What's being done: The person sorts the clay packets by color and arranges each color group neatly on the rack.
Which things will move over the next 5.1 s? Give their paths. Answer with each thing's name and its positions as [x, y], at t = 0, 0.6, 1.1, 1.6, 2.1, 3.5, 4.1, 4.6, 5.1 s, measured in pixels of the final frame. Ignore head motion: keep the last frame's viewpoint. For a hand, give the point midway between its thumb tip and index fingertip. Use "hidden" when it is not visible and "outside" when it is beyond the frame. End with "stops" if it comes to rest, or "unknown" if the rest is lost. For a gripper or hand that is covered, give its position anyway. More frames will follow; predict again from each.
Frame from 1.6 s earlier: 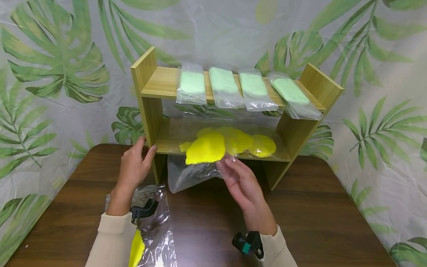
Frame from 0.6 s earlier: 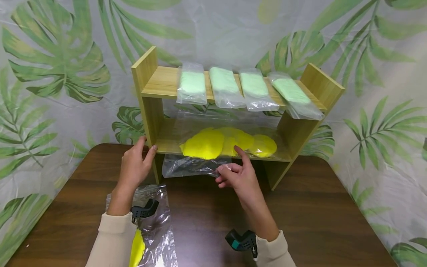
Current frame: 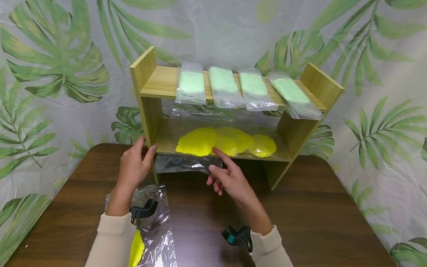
right hand: [214, 157] [211, 156] [212, 155] [229, 153] [256, 150] [302, 150] [289, 150] stops

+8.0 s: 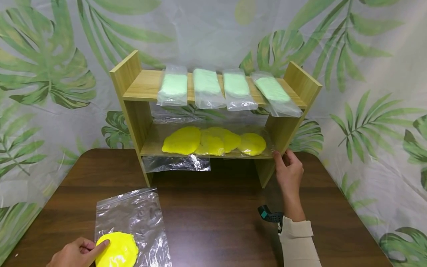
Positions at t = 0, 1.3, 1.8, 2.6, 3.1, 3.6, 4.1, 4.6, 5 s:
yellow clay in clear zip bag: [130, 237] [138, 230] [141, 229] [148, 227] [161, 227] [170, 217] [168, 185] [167, 171] [169, 160]
left hand: [107, 246] [119, 229] unknown

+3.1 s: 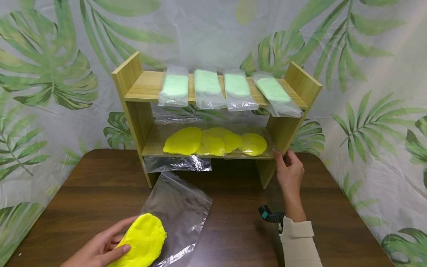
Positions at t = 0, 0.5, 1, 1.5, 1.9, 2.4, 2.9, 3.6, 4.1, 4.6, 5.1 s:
yellow clay in clear zip bag: [162, 227] [172, 217] [170, 185] [169, 171] [171, 160] [171, 155] [172, 151] [172, 145] [172, 144] stops
left hand: [140, 229] [146, 214] [151, 179] [151, 161] [151, 158] [159, 165] [161, 164] [163, 156] [162, 154] stops

